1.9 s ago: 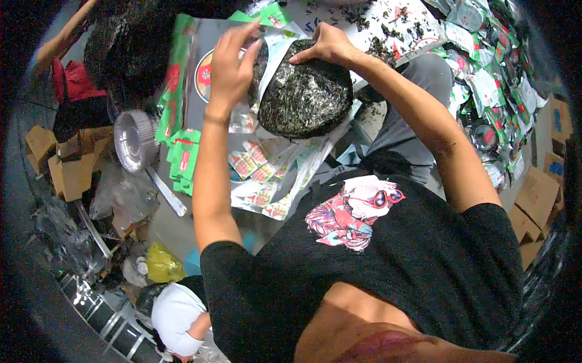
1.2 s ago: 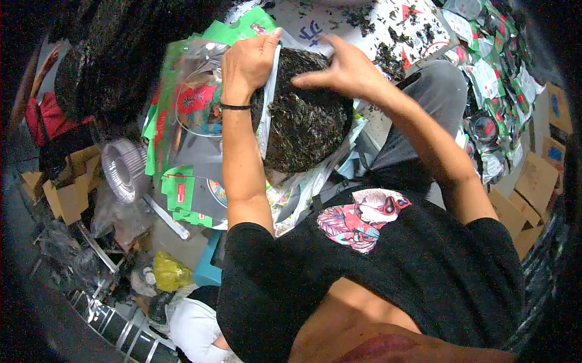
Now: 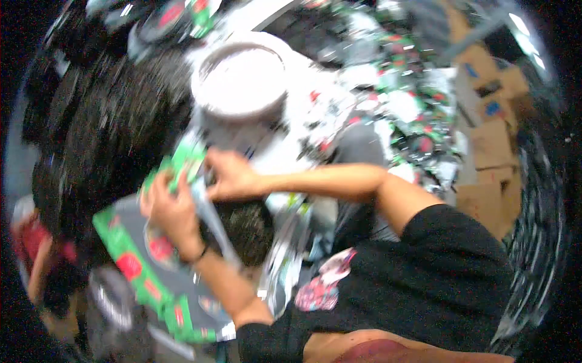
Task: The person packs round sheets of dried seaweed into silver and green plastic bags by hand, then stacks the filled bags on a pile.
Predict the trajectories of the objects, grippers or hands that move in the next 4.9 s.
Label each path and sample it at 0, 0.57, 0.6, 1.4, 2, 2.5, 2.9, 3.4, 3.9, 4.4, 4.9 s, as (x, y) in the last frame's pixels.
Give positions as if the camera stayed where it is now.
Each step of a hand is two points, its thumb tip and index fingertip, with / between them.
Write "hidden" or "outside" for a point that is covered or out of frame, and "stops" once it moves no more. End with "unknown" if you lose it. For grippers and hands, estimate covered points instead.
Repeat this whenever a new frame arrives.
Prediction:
round dried seaweed stack: (241, 227) (238, 210) (233, 211) (207, 147) outside hidden hidden hidden hidden hidden hidden
silver and green plastic bag: (159, 243) (167, 214) (166, 220) (203, 144) outside outside hidden hidden hidden hidden hidden
round dried seaweed stack: hidden (97, 132) (97, 132) (97, 132) (97, 132) (97, 132) (97, 132) (94, 127) (236, 82) (221, 183) (221, 206)
clear round plastic tray: (111, 299) (111, 299) (111, 299) (111, 299) (111, 299) (114, 280) (113, 276) (118, 294) (222, 211) (240, 234) (252, 234)
left hand: (178, 172)/(172, 175) (198, 157)/(196, 162) (191, 153)/(190, 159) (220, 187)/(185, 190) (219, 234)/(159, 242) (130, 285)/(127, 284) (126, 281)/(128, 283) (114, 304)/(112, 301) (248, 233)/(244, 227) (256, 235)/(251, 237) (229, 196)/(218, 178)
right hand: (201, 196)/(202, 163) (225, 197)/(232, 178) (227, 195)/(236, 177) (245, 159)/(246, 139) outside (236, 196)/(241, 197) (237, 168)/(242, 173) (99, 124)/(112, 131) (279, 88)/(247, 94) (243, 164)/(247, 164) (229, 188)/(228, 154)

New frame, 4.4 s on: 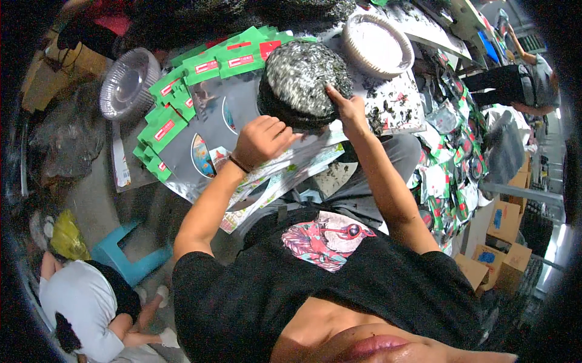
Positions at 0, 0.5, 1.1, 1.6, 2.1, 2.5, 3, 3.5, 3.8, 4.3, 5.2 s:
round dried seaweed stack: (306, 82) (295, 92) (317, 96) (408, 117) (392, 151) (390, 160) (329, 186) (310, 154) (319, 152) (318, 124) (367, 97)
silver and green plastic bag: (253, 93) (253, 93) (253, 93) (284, 106) (270, 95) (272, 92) (274, 84) (272, 74) (272, 73) (258, 73) (221, 141)
clear round plastic tray: (296, 118) (291, 134) (289, 140) hidden hidden hidden hidden hidden hidden hidden hidden
left hand: (293, 137)/(290, 133) (300, 95)/(309, 76) (296, 99)/(268, 73) (290, 155)/(291, 131) (281, 142)/(279, 126) (280, 132)/(272, 129) (290, 123)/(283, 119) (292, 99)/(283, 102) (301, 118)/(297, 113) (268, 136)/(270, 127) (288, 124)/(252, 90)
right hand: (328, 88)/(326, 92) (304, 91)/(325, 72) (329, 73)/(323, 53) (439, 116)/(423, 110) (425, 151)/(411, 148) (425, 160)/(409, 155) (351, 160)/(352, 130) (312, 127)/(349, 86) (317, 115)/(324, 101) (328, 93)/(336, 90) (386, 103)/(419, 90)

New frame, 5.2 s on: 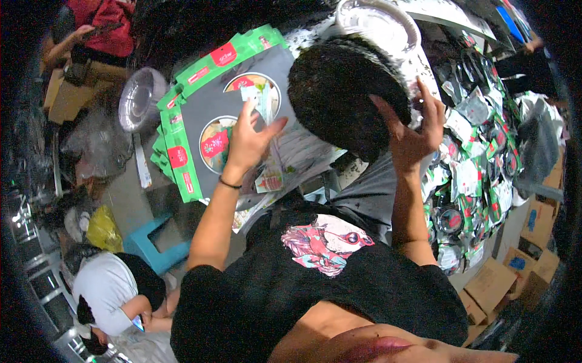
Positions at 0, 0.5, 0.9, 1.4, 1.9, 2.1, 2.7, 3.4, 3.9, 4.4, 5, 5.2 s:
round dried seaweed stack: (347, 93) (348, 141) (347, 116) (337, 105) (334, 108) (335, 108) (339, 97) (389, 143) (304, 147) (305, 142) (305, 129) (320, 127)
silver and green plastic bag: (223, 145) (226, 144) (226, 144) (226, 144) (226, 144) (226, 144) (226, 135) (256, 90) (257, 88) (262, 86) (270, 65) (277, 59)
left hand: (282, 127)/(251, 94) (326, 133)/(305, 112) (335, 134)/(322, 108) (313, 104)/(290, 77) (345, 113)/(343, 83) (346, 114)/(345, 84) (289, 134)/(260, 110) (273, 119)/(260, 119) (273, 107)/(270, 109) (284, 107)/(281, 105) (329, 71)/(337, 53) (344, 72)/(339, 74)
right hand: (383, 98)/(419, 79) (359, 141)/(376, 119) (371, 115)/(377, 110) (360, 96)/(372, 90) (350, 96)/(367, 90) (348, 93)/(353, 94) (359, 94)/(364, 95) (410, 150)/(419, 134) (311, 132)/(312, 114) (312, 115)/(327, 95) (315, 106)/(335, 96) (325, 100)/(347, 84)

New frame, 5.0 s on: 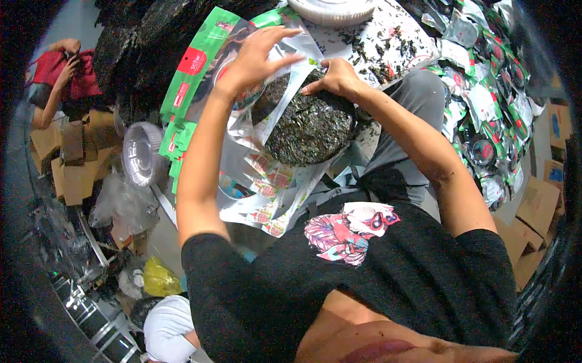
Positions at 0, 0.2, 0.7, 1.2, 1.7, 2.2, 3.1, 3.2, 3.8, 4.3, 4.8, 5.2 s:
round dried seaweed stack: (305, 118) (316, 112) (308, 108) (293, 104) (278, 67) (309, 59) hidden hidden hidden hidden hidden hidden
silver and green plastic bag: (235, 80) (240, 70) (221, 85) (207, 83) (236, 42) (283, 36) hidden hidden hidden hidden hidden hidden
round dried seaweed stack: hidden hidden hidden hidden hidden (144, 21) (144, 21) (144, 21) (170, 6) (280, 90) (377, 74) (279, 90)
clear round plastic tray: (144, 153) (144, 153) (144, 153) (144, 153) (144, 153) (144, 153) (141, 155) (150, 138) (148, 143) (153, 135) (281, 90) (265, 120)
left hand: (299, 55)/(299, 34) (317, 49)/(313, 52) (277, 41)/(285, 54) (301, 29)/(293, 43) (246, 85)/(242, 75) (336, 93)/(296, 46) (148, 174)/(146, 174) (158, 158)/(157, 157) (159, 163)/(160, 163) (158, 156)/(158, 150) (289, 140)/(292, 131) (271, 139)/(264, 132)
right hand: (303, 93)/(320, 74) (310, 84)/(325, 58) (309, 92)/(321, 80) (303, 114)/(311, 88) (315, 88)/(320, 65) (323, 102)/(362, 73) (187, 46)/(193, 47) (267, 103)/(273, 99) outside/(182, 2) (325, 78)/(323, 67) (435, 77)/(419, 65) (319, 72)/(327, 66)

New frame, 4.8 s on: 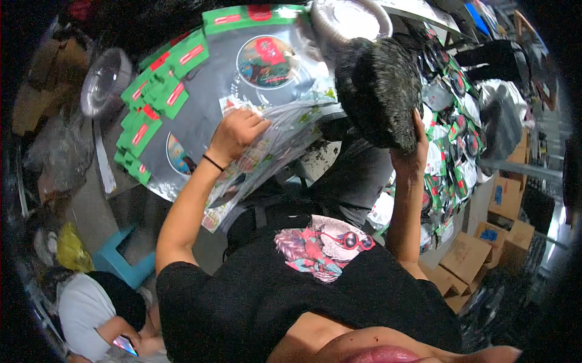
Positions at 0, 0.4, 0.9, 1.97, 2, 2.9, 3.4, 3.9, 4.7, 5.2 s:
round dried seaweed stack: (379, 93) (282, 75) (280, 72) (315, 75) (312, 71) (339, 97) (378, 99) (389, 118) (312, 132) (318, 102)
silver and green plastic bag: (265, 62) (265, 62) (265, 62) (265, 62) (265, 62) (265, 62) (258, 63) (261, 61) (278, 60) (258, 52)
clear round plastic tray: (268, 82) (247, 102) hidden hidden hidden hidden hidden hidden hidden hidden
left hand: (259, 132)/(266, 124) (250, 122)/(246, 111) (266, 77)/(254, 57) (280, 82)/(250, 57) (278, 79)/(248, 51) (317, 83)/(286, 50) (259, 115)/(244, 90) (244, 107)/(249, 95) (280, 86)/(275, 84) (258, 113)/(261, 101)
right hand: (417, 113)/(405, 101) (314, 77)/(321, 76) (295, 65)/(322, 52) (316, 76)/(322, 58) (313, 73)/(320, 56) (343, 95)/(353, 85) (397, 108)/(391, 102) (402, 125)/(398, 120) (306, 118)/(320, 108) (318, 90)/(335, 93)

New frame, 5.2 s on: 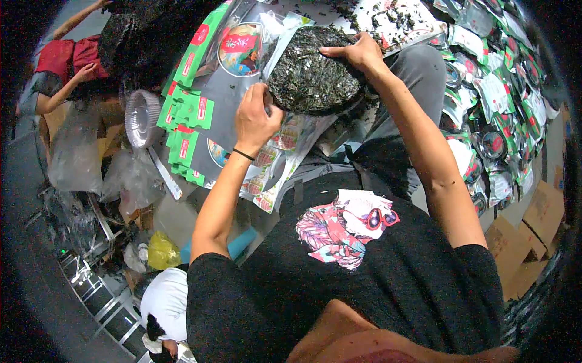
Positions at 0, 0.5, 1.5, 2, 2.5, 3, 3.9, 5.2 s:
round dried seaweed stack: (316, 70) (325, 79) (304, 92) (310, 93) (294, 39) outside hidden hidden
silver and green plastic bag: (238, 50) (247, 50) (204, 76) (204, 80) outside outside hidden hidden
left hand: (269, 99)/(267, 88) (316, 27)/(309, 25) (294, 11)/(290, 32) (315, 23)/(314, 22) (236, 47)/(227, 35) (358, 81)/(236, 40) (242, 126)/(222, 124) (159, 113)/(158, 111)
right hand: (326, 53)/(349, 49) (330, 61)/(360, 50) (300, 65)/(314, 53) (310, 75)/(313, 53) (338, 19)/(337, 14) (336, 17)/(363, 8) unknown

